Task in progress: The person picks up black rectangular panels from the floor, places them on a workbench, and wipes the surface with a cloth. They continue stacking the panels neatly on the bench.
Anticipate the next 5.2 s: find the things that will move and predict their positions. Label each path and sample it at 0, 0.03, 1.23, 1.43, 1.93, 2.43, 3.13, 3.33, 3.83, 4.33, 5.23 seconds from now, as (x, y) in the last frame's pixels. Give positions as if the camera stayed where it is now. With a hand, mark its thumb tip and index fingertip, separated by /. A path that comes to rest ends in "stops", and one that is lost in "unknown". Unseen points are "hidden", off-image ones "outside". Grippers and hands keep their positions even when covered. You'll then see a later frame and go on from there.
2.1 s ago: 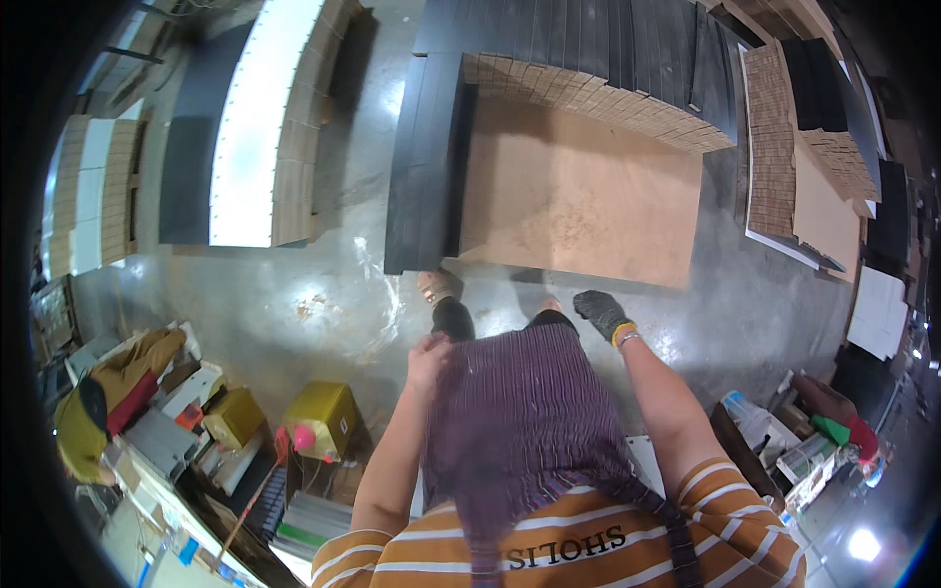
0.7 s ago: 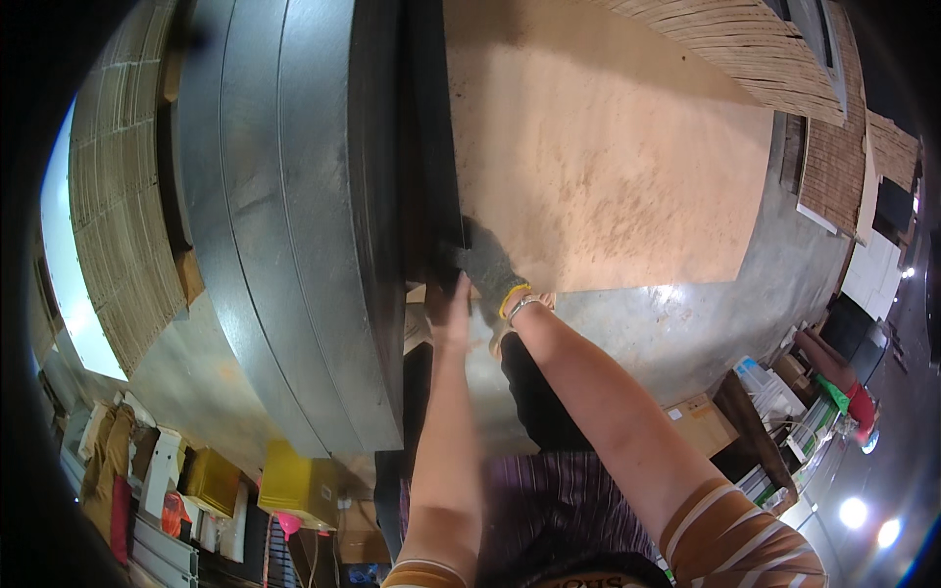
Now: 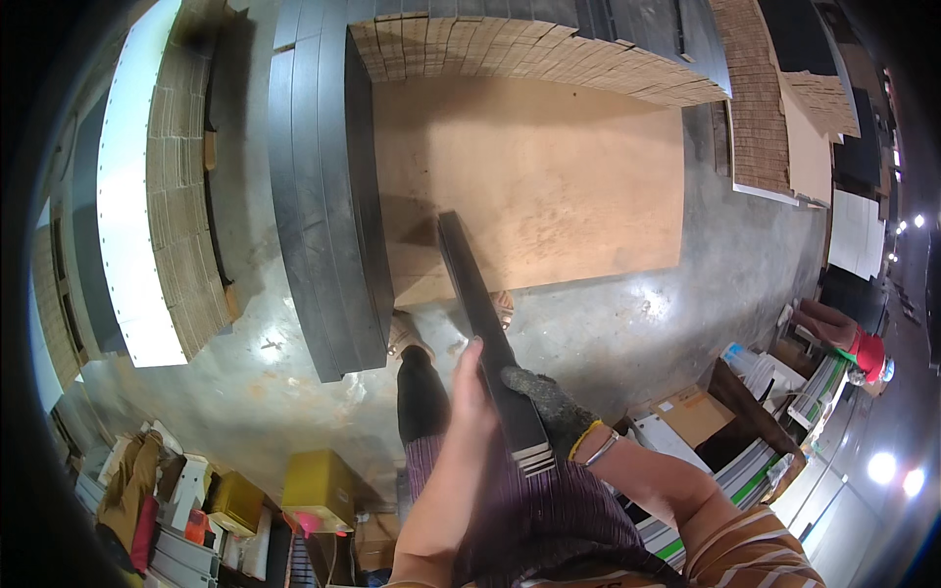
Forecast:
bundle of black panels: (490, 338) (494, 343) (510, 198) (467, 186) (477, 255) (553, 203) (733, 574) outside (661, 585) outside hidden
left hand: (465, 337)/(495, 336) (470, 338)/(497, 338) (516, 274)/(502, 244) (512, 269)/(499, 236) (477, 286)/(468, 261) (550, 308)/(537, 261) (679, 493)/(672, 477) (657, 452)/(649, 438) (583, 498)/(576, 479) (468, 501)/(454, 485) (320, 307)/(298, 292)
right hand: (505, 377)/(498, 356) (504, 376)/(497, 356) (529, 326)/(541, 260) (493, 278)/(500, 210) (470, 253)/(479, 201) (540, 331)/(555, 252) outside/(684, 569) outside (649, 577)/(647, 580) (721, 477)/(736, 473) (348, 313)/(391, 270)

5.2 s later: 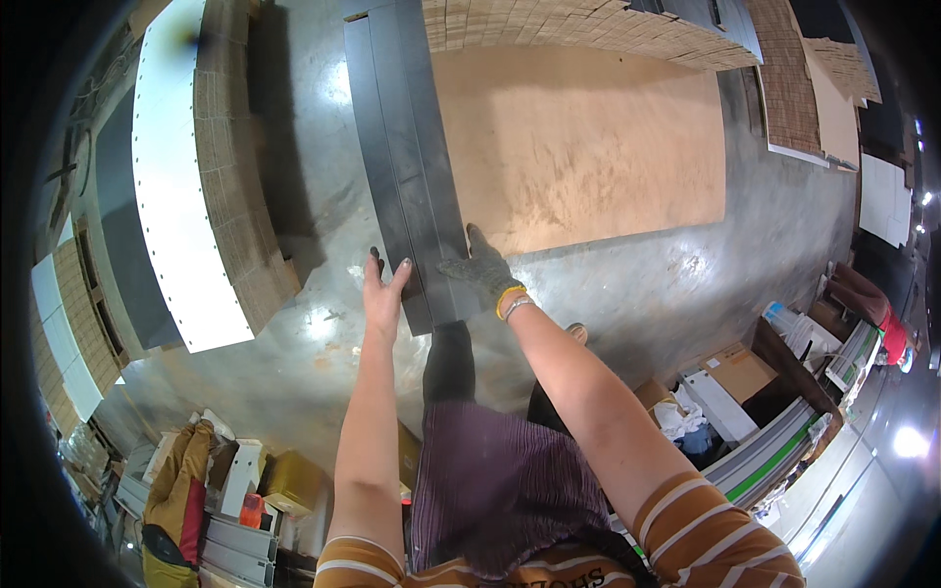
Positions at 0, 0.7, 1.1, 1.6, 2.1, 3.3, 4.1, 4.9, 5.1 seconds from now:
bundle of black panels: (428, 165) (434, 176) (438, 190) (456, 194) (568, 310) (549, 225) (544, 221) (744, 466) (782, 527)
left hand: (406, 264)/(377, 253) (387, 314)/(374, 305) (494, 315)/(480, 296) (507, 325)/(494, 303) (595, 367)/(580, 330) (561, 275)/(551, 245) (556, 228)/(545, 202) (762, 464)/(746, 444) (758, 427)/(743, 404)
right hand: (436, 268)/(471, 226) (437, 265)/(464, 228) (440, 268)/(462, 228) (466, 272)/(481, 233) (604, 430)/(603, 392) (596, 324)/(601, 259) (547, 230)/(554, 178) (706, 523)/(734, 485) (737, 545)/(751, 532)

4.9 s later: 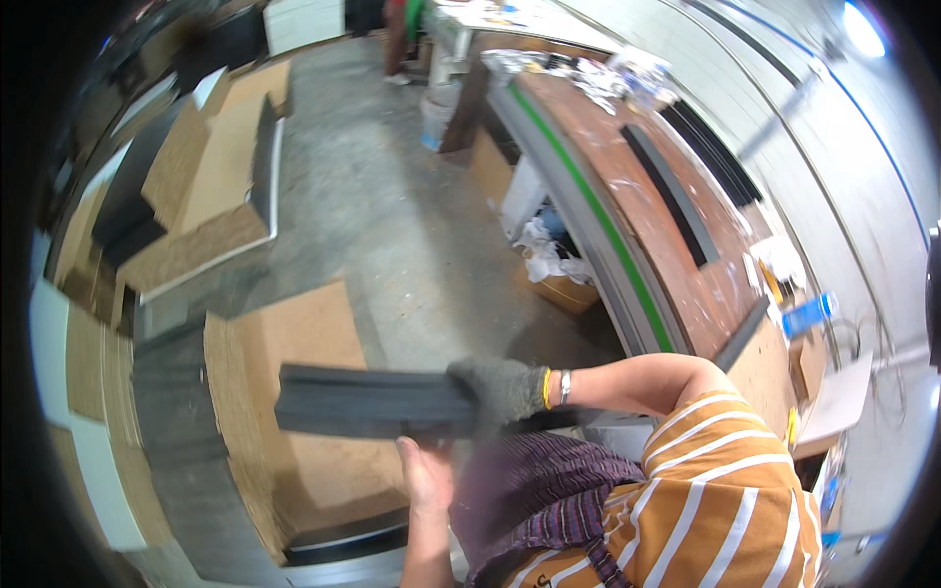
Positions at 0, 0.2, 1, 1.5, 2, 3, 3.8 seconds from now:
bundle of black panels: (426, 403) (520, 240) (649, 171) hidden hidden hidden hidden
bundle of black panels: (347, 542) (347, 542) (347, 542) (347, 542) (351, 539) (353, 550) (361, 511)
left hand: (392, 437)/(410, 405) (392, 400)/(399, 384) (453, 421)/(463, 424) (465, 504)/(473, 501) (428, 505)/(430, 501) (397, 505)/(402, 488) (386, 492)/(399, 470)
right hand: (485, 431)/(463, 379) (566, 295)/(565, 247) (632, 170)/(642, 161) (427, 373)/(411, 355) (406, 533)/(387, 514) (429, 497)/(431, 490) (392, 494)/(400, 486)

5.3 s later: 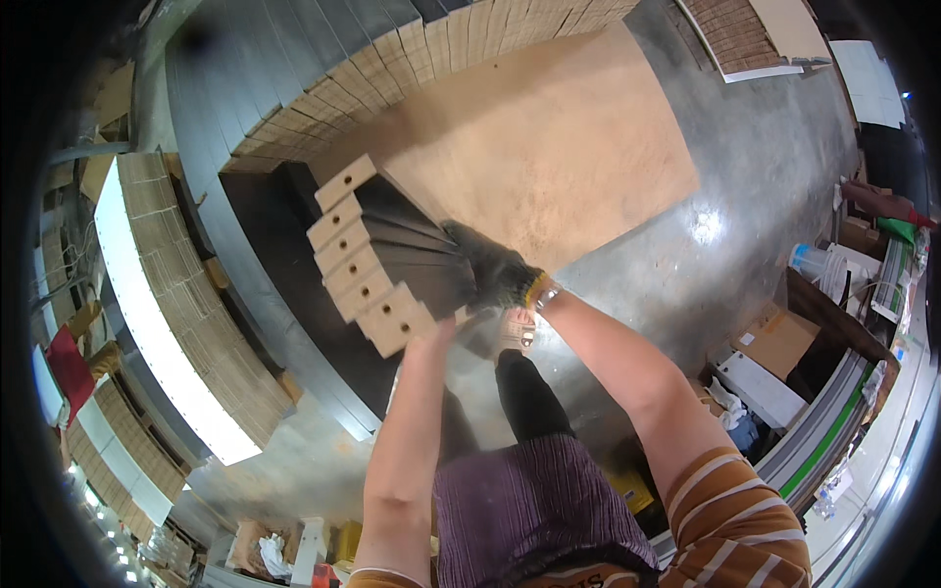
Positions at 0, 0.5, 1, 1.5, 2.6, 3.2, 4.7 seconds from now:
bundle of black panels: (400, 262) (556, 408) (723, 535) (746, 502) (753, 527) stops
bundle of black panels: (312, 220) (312, 220) (312, 220) (312, 220) (312, 220) (312, 220) (370, 268)
left hand: (411, 263)/(437, 245) (585, 457)/(595, 437) (757, 567)/(749, 559) (774, 530)/(758, 534) (514, 489)/(499, 481) (440, 468)/(443, 460) (428, 343)/(422, 343)
right hand: (461, 317)/(441, 232) (592, 537)/(611, 462) outside/(742, 558) (767, 555)/(765, 550) (797, 486)/(800, 489) (612, 410)/(618, 372) (402, 331)/(414, 299)

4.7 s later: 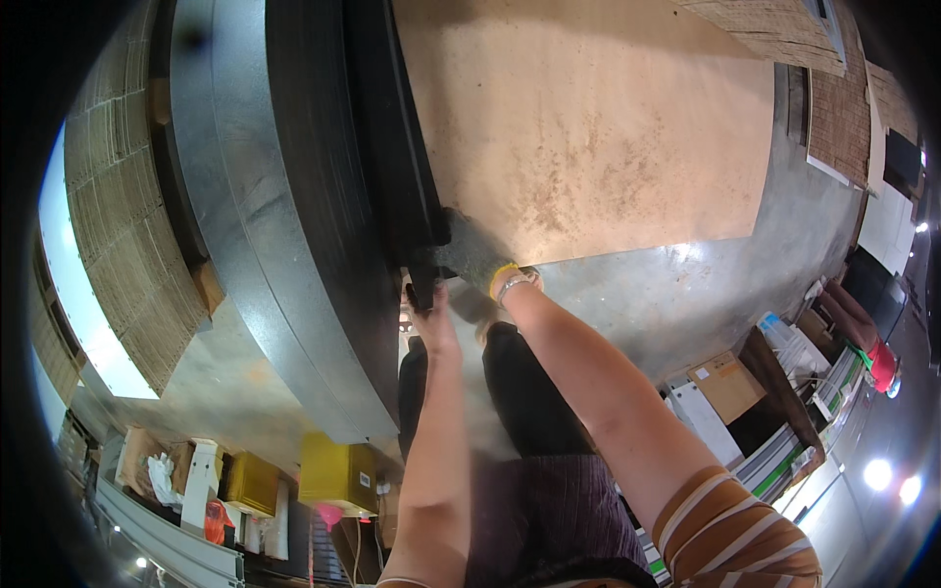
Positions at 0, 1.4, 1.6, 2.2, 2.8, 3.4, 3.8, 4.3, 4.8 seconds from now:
bundle of black panels: (403, 147) (637, 505) (604, 449) (649, 390) (484, 263) (550, 164) (736, 504) outside outside
left hand: (436, 281)/(417, 275) (536, 387)/(581, 383) (539, 348)/(573, 344) (502, 327)/(548, 313) (459, 146)/(532, 136) (553, 175)/(609, 153) (705, 501)/(689, 458) outside/(733, 569) (730, 548)/(722, 529)
right hand: (416, 257)/(439, 214) (616, 445)/(580, 458) (563, 343)/(544, 351) (578, 466)/(581, 382) (521, 266)/(578, 128) (562, 306)/(582, 173) (659, 551)/(675, 472) outside outside

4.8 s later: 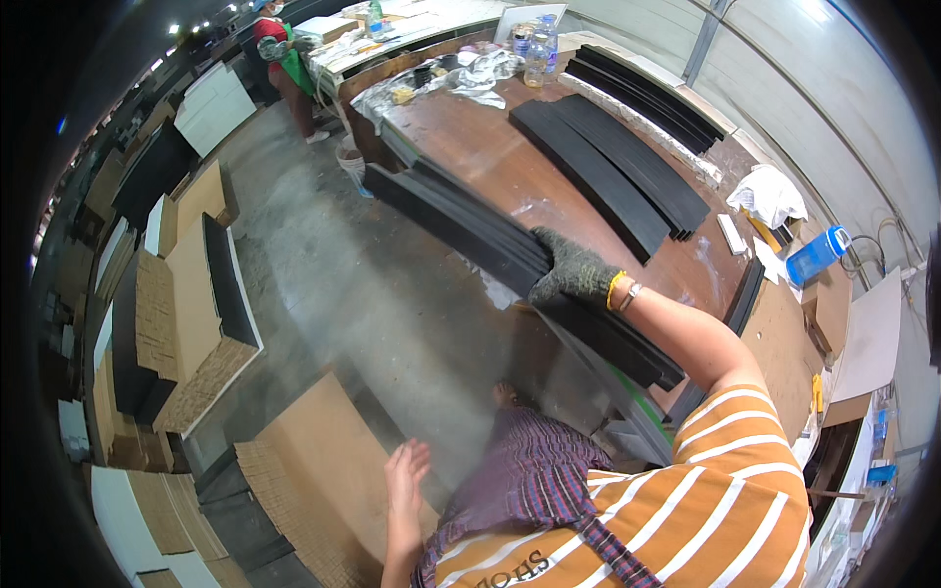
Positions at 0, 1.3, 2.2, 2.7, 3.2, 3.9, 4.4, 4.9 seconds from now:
bundle of black panels: (518, 265) (564, 189) hidden hidden hidden hidden hidden hidden
bundle of black panels: outside outside outside outside outside outside (410, 574) outside
left hand: (406, 445)/(413, 440) (434, 525)/(435, 527) (514, 570)/(518, 565) (473, 575)/(471, 559) (467, 576)/(471, 564) (429, 554)/(426, 539) (422, 545)/(434, 528) (418, 573)/(416, 567)
right hand: (536, 301)/(534, 236) (390, 324)/(395, 317) (455, 528)/(455, 525) (463, 580)/(451, 571) (454, 579)/(442, 572) (426, 570)/(427, 561) (428, 545)/(436, 538) (430, 555)/(412, 551)

